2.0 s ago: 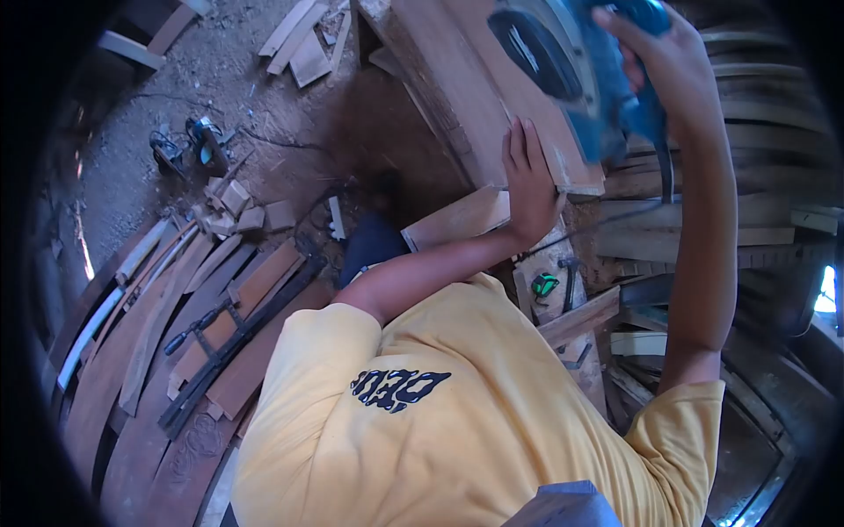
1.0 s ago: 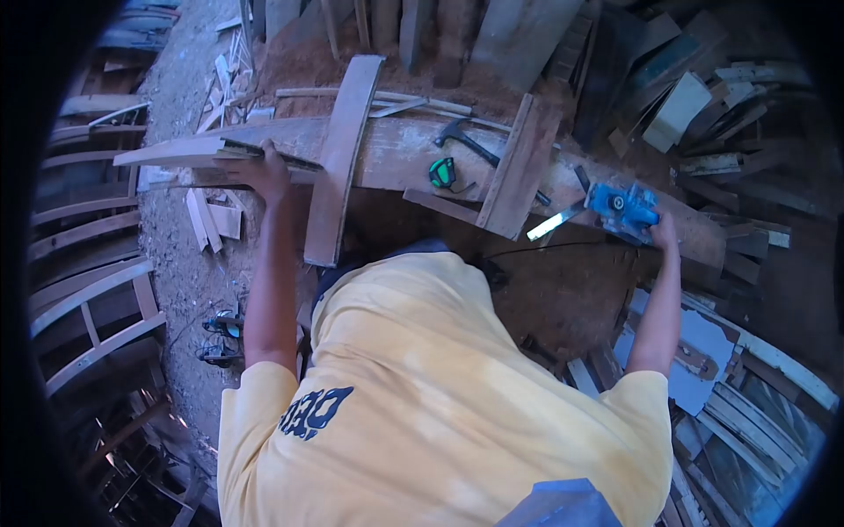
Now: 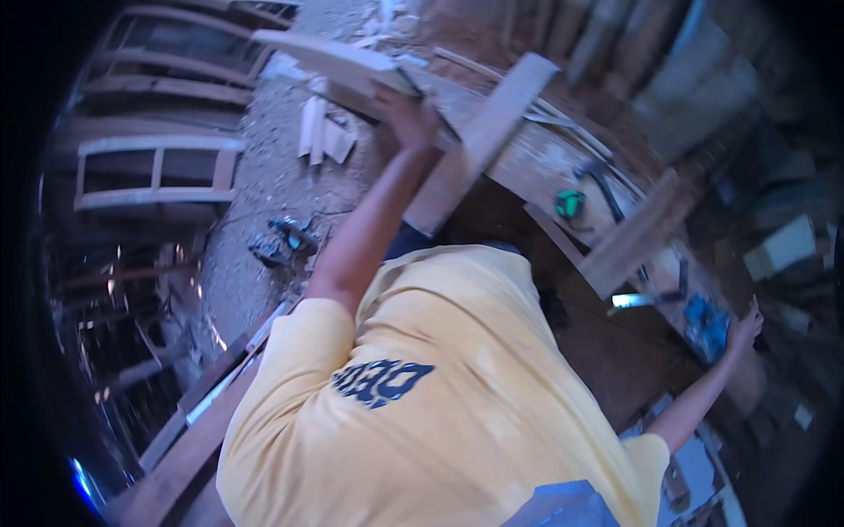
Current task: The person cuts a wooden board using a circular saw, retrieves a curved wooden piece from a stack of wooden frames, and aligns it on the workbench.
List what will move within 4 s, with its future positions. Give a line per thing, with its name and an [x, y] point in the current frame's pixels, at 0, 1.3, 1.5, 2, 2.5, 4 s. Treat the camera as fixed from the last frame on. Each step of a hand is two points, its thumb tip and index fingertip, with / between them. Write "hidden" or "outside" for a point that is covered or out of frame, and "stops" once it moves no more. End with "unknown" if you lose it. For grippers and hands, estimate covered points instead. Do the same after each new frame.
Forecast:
wide wooden panel: [356, 76] [408, 71] [434, 90] [445, 104] [452, 109] [431, 103]
L-shaped wooden saw guide: [636, 237] [636, 237] [636, 237] [636, 237] [639, 238] [495, 141]
left hand: [431, 95]/[368, 82] [341, 12]/[354, 29] [369, 27]/[375, 46] [405, 89]/[409, 65] [426, 95]/[423, 69] [404, 176]/[450, 159]
right hand: [739, 314]/[755, 298] [488, 62]/[517, 81] [525, 88]/[564, 114] [530, 123]/[557, 135] [606, 276]/[590, 302] [465, 200]/[453, 207]

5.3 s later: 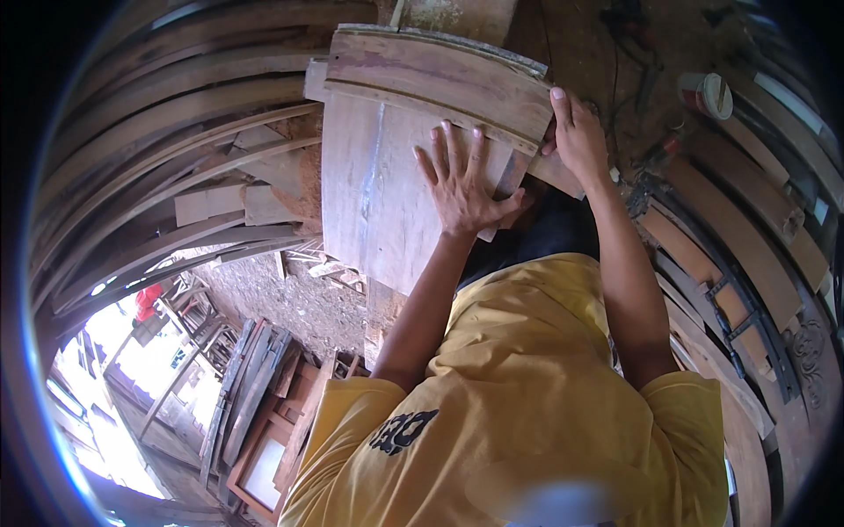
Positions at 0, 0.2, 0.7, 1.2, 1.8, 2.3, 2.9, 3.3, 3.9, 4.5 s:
wide wooden panel: [402, 179] [403, 178] [382, 182] [400, 172] [396, 173] [386, 222] [391, 139] [391, 187] [397, 197] [396, 205]
L-shaped wooden saw guide: [438, 86] [439, 86] [431, 83] [439, 87] [447, 71] [447, 71] [433, 87] [448, 85] [472, 91] [466, 86]
red circular saw: [629, 26] [629, 26] [629, 26] [629, 26] [629, 26] [632, 16] [741, 60] [704, 154] [591, 151] [573, 150]
right hand: [558, 88]/[548, 104] [559, 88]/[548, 104] [549, 85]/[544, 103] [547, 90]/[545, 111] [638, 51]/[640, 47] [634, 24]/[631, 19] [756, 47]/[760, 55] [738, 204]/[744, 175] [615, 201]/[623, 176] [589, 200]/[604, 184]

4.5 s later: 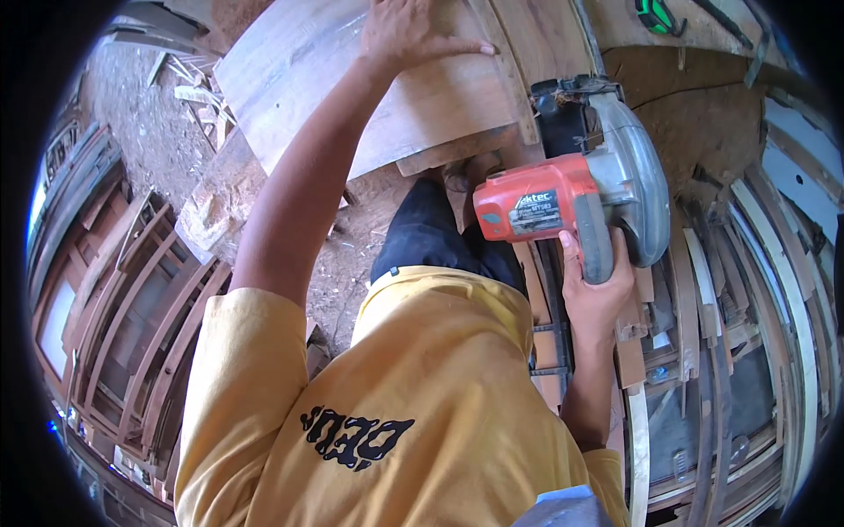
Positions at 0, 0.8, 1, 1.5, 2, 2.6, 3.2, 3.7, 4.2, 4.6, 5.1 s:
wide wooden panel: [376, 79] [385, 71] [388, 69] [394, 64] [426, 62] [418, 64] [375, 55] [361, 57] [354, 53] [348, 51] [341, 49]
L-shaped wooden saw guide: [543, 46] [543, 36] [542, 33] [542, 27] [542, 60] [539, 50] [533, 12] outside outside outside outside
red circular saw: [580, 184] [590, 170] [590, 166] [591, 163] [590, 215] [586, 185] [573, 141] [565, 118] [554, 85] [543, 62] [526, 33]
right hand: [565, 235]/[586, 234] [566, 239]/[584, 224] [568, 238]/[584, 221] [567, 232]/[583, 219] [566, 278]/[585, 259] [558, 258]/[575, 237] [560, 215]/[578, 215] [560, 188]/[578, 195] [552, 160]/[572, 164] [549, 138]/[569, 141] [540, 108]/[562, 109]

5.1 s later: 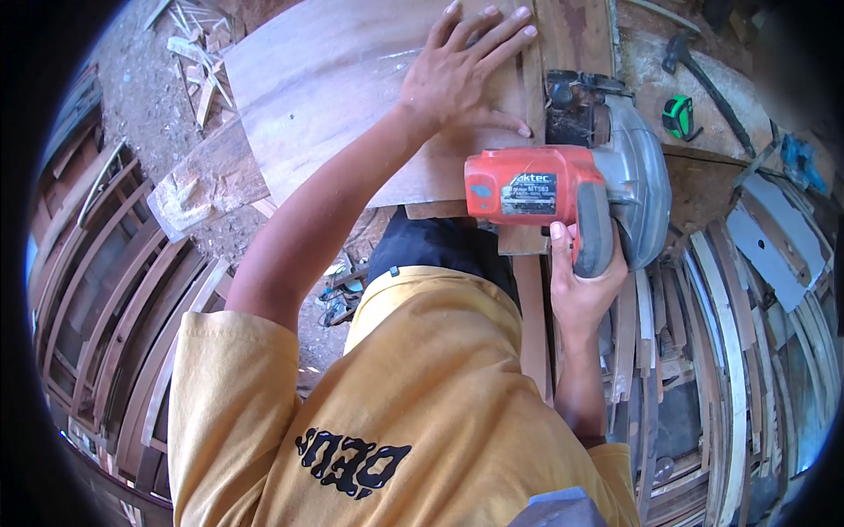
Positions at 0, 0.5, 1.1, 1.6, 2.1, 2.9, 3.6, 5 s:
wide wooden panel: [396, 108] [386, 97] [389, 89] [387, 82] [390, 74] [385, 64] [375, 65] [368, 68]
L-shaped wooden saw guide: [576, 40] [569, 22] [570, 14] outside outside [558, 149] [553, 133] [558, 88]
red circular saw: [578, 174] [579, 160] [582, 150] [581, 118] [580, 89] [572, 31] [562, 8] outside
left hand: [528, 129]/[535, 20] [526, 132]/[532, 28] [533, 127]/[536, 31] [508, 97]/[530, 31] [518, 99]/[531, 34] [517, 94]/[532, 33] [528, 117]/[530, 40] [535, 118]/[535, 32]
right hand: [558, 224]/[574, 228] [561, 212]/[575, 217] [563, 201]/[578, 206] [565, 172]/[581, 178] [566, 145]/[583, 149] [564, 78]/[585, 85] [558, 49]/[577, 53] outside

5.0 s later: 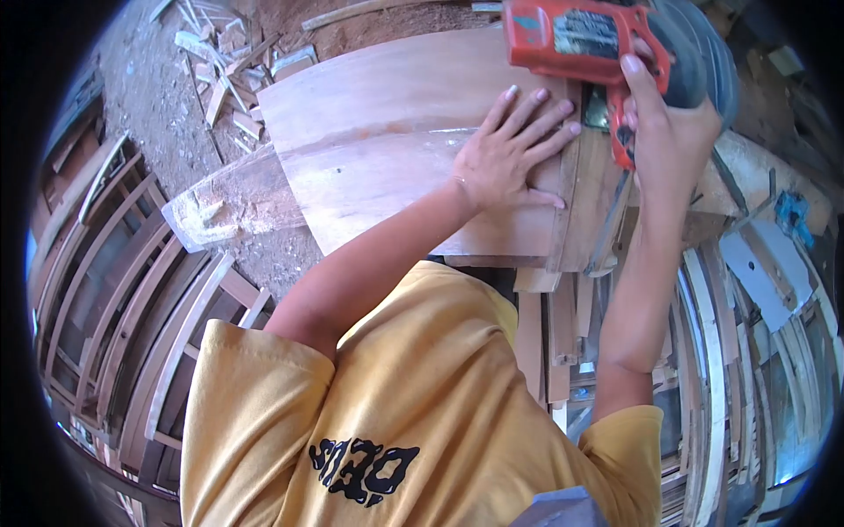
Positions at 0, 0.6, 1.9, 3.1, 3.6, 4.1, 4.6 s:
wide wooden panel: [429, 148] [434, 144] [412, 135] [433, 127] stops
L-shaped wooden saw guide: [591, 191] [612, 175] [584, 180] [555, 212] stops
red circular saw: [622, 55] [698, 331] [541, 242] hidden hidden hidden hidden
narrow wooden offcut strip: hidden [627, 190] [627, 190] [503, 379] [274, 428] [250, 441] [248, 416]
left hand: [567, 211]/[580, 130] [570, 193]/[576, 121] [572, 178]/[542, 107] [430, 376]/[460, 307] [249, 469]/[229, 457] [212, 460]/[215, 453] [213, 434]/[228, 419]
right hand: [631, 59]/[637, 44] [695, 360]/[705, 354] [610, 199]/[612, 202] [500, 409]/[510, 382] [340, 472]/[341, 458] [303, 485]/[294, 499] [303, 469]/[298, 476]

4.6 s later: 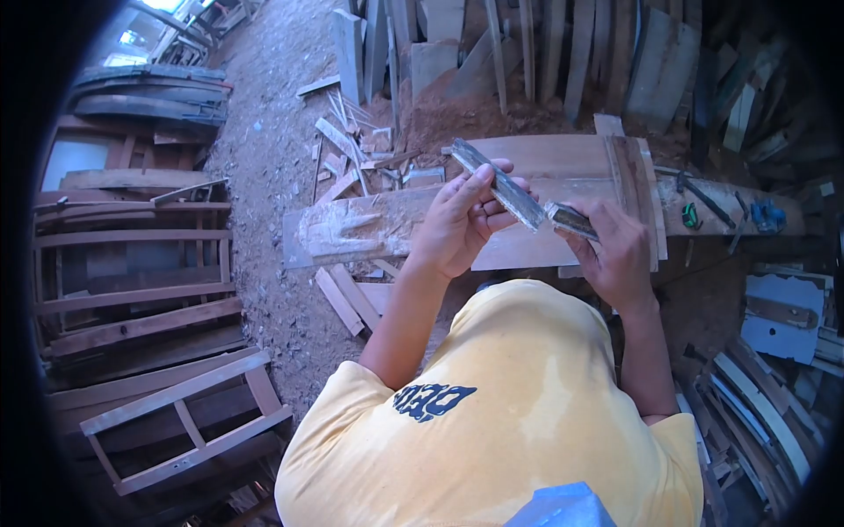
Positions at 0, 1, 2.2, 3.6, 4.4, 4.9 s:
L-shaped wooden saw guide: [630, 184] [630, 184] [630, 184] [723, 270] [656, 454] hidden
narrow wooden offcut strip: [508, 192] [492, 218] [461, 202] hidden hidden hidden
left hand: [479, 168]/[505, 167] [520, 241]/[504, 180] [460, 196]/[461, 175] [675, 252]/[674, 248] [739, 323]/[741, 317] [611, 248]/[612, 230]
right hand: [564, 230]/[573, 206] [538, 254]/[553, 230] [542, 244]/[552, 224] [693, 293]/[713, 312] [655, 499]/[655, 502] [571, 436]/[575, 439]

